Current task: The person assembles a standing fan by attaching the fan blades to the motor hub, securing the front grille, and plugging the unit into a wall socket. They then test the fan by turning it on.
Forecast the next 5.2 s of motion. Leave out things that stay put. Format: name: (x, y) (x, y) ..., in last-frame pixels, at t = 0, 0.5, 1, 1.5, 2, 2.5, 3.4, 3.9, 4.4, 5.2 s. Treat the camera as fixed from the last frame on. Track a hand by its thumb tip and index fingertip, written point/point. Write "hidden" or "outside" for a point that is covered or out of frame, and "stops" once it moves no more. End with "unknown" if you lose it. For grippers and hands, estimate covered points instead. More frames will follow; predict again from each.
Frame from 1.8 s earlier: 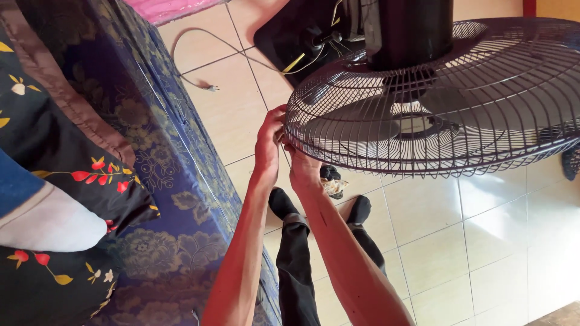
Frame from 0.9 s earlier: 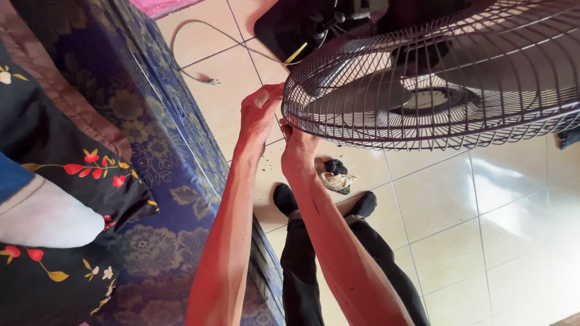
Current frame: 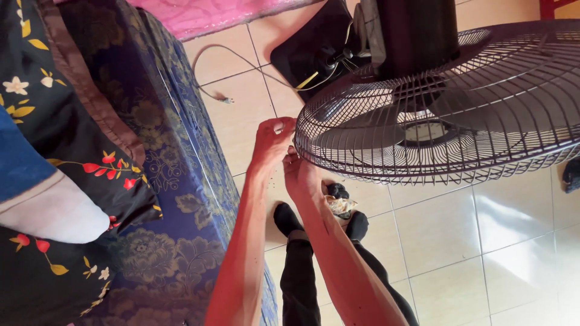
left hand: (293, 122)/(297, 126) (297, 116)/(296, 118) (293, 119)/(293, 116) (292, 122)/(292, 121) (298, 123)/(297, 128) (296, 118)/(295, 119) (293, 121)/(295, 119) (289, 125)/(289, 116) (289, 135)/(290, 115) (292, 128)/(284, 109)
right hand: (303, 142)/(301, 139) (306, 145)/(307, 142) (300, 138)/(286, 128) (298, 140)/(288, 129) (299, 143)/(292, 140) (301, 144)/(297, 137) (301, 145)/(299, 139) (290, 161)/(293, 143) (287, 161)/(293, 142) (276, 145)/(276, 127)

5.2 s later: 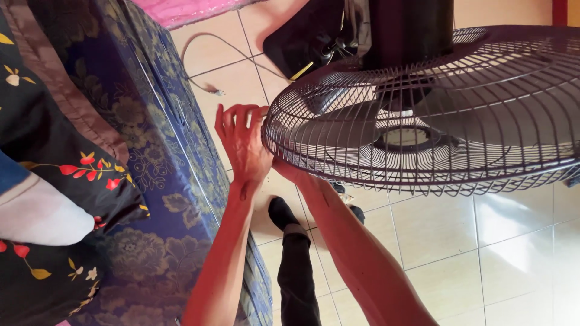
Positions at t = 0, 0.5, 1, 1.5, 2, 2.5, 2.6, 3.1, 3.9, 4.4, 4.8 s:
black standing fan: (406, 104) (408, 98) (414, 90) (409, 85) (381, 91) (407, 89) (414, 88) (419, 77) (428, 78) (410, 97) (393, 104)
left hand: (277, 128)/(267, 109) (275, 126)/(270, 111) (269, 117)/(275, 116) (282, 114)/(287, 111) (279, 116)/(290, 108) (307, 112)/(312, 105) (308, 111)/(310, 103) (305, 107)/(310, 101) (319, 120)/(325, 115) (291, 155)/(294, 154) (280, 159)/(281, 153)
right hand: (263, 144)/(262, 125) (274, 161)/(275, 145) (303, 287)/(303, 274) (252, 81)/(260, 73) (274, 101)/(277, 102) (269, 101)/(275, 99) (273, 101)/(279, 100) (287, 98)/(293, 97) (300, 111)/(299, 110) (289, 117)/(291, 112) (290, 139)/(292, 132)

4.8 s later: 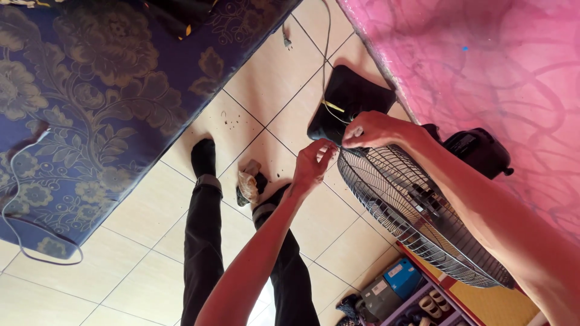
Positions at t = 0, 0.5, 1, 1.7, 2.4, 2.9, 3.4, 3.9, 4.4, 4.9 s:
black standing fan: (426, 197) (426, 193) (432, 192) (429, 193) (423, 186) (426, 187) (424, 188) (423, 194) (429, 191) (431, 193)
left hand: (334, 148)/(336, 145) (346, 143)/(347, 141) (355, 136)/(355, 135) (356, 129)/(358, 127) (348, 125)/(352, 128) (352, 124)/(355, 127) (349, 123)/(351, 123) (349, 131)/(350, 129) (335, 128)/(343, 122) (352, 146)/(349, 136)
right hand: (346, 145)/(346, 142) (353, 144)/(356, 141) (356, 119)/(357, 127) (363, 127)/(362, 125) (365, 126)/(362, 125) (366, 126)/(362, 123) (365, 126)/(361, 127) (355, 136)/(361, 138) (346, 140)/(367, 135) (354, 137)/(368, 130)

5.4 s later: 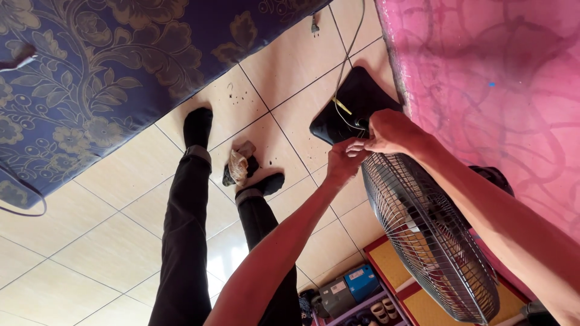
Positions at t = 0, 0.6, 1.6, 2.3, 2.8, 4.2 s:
black standing fan: (430, 217) (431, 218) (433, 218) (432, 213) (430, 214) (398, 176)
left hand: (371, 150)/(371, 142) (372, 144)/(372, 140) (373, 143)/(375, 143) (371, 141)/(373, 141) (375, 140)/(377, 138) (230, 86)/(231, 81)
right hand: (370, 147)/(381, 142) (377, 139)/(391, 148) (380, 137)/(398, 146) (380, 141)/(378, 139) (385, 130)/(381, 133) (322, 201)/(321, 197)

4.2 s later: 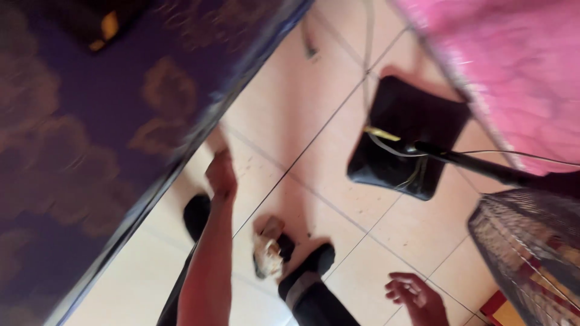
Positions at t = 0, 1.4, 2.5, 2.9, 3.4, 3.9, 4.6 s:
black standing fan: (535, 245) (535, 245) (519, 243) (518, 246) (517, 236) (545, 234) (553, 240)
small bent wire tie: hidden outside (532, 315) hidden hidden hidden hidden
left hand: (228, 157)/(228, 152) outside outside/(562, 312) outside (543, 324)/(570, 316) (573, 324)/(562, 297) outside/(562, 308)
right hand: (397, 284)/(392, 276) outside outside outside outside outside outside

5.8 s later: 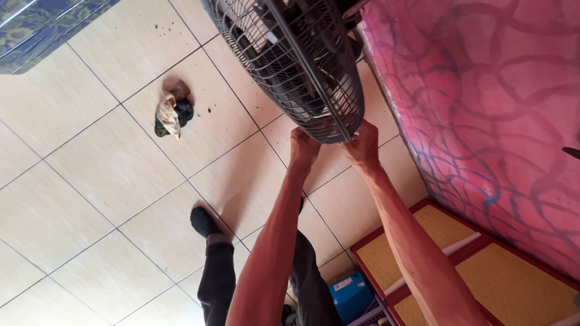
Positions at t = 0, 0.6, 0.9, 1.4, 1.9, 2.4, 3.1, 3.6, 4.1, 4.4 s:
black standing fan: (295, 43) (296, 49) (296, 48) (303, 49) (303, 53) (294, 45) (299, 28) (296, 20) (292, 47) (297, 85)
left hand: (324, 131)/(325, 131) (331, 135)/(329, 137) (328, 132)/(329, 136) (330, 128)/(332, 123) (334, 123)/(319, 114) (330, 126)/(321, 122) (326, 139)/(313, 118) (150, 93)/(160, 86) (162, 32)/(165, 34) (212, 30)/(209, 28)
right hand: (334, 129)/(338, 123) (346, 136)/(342, 121) (336, 135)/(339, 124) (332, 130)/(339, 121) (344, 126)/(343, 117) (344, 121)/(344, 112) (356, 125)/(355, 117) (431, 136)/(415, 131) outside/(386, 4) outside

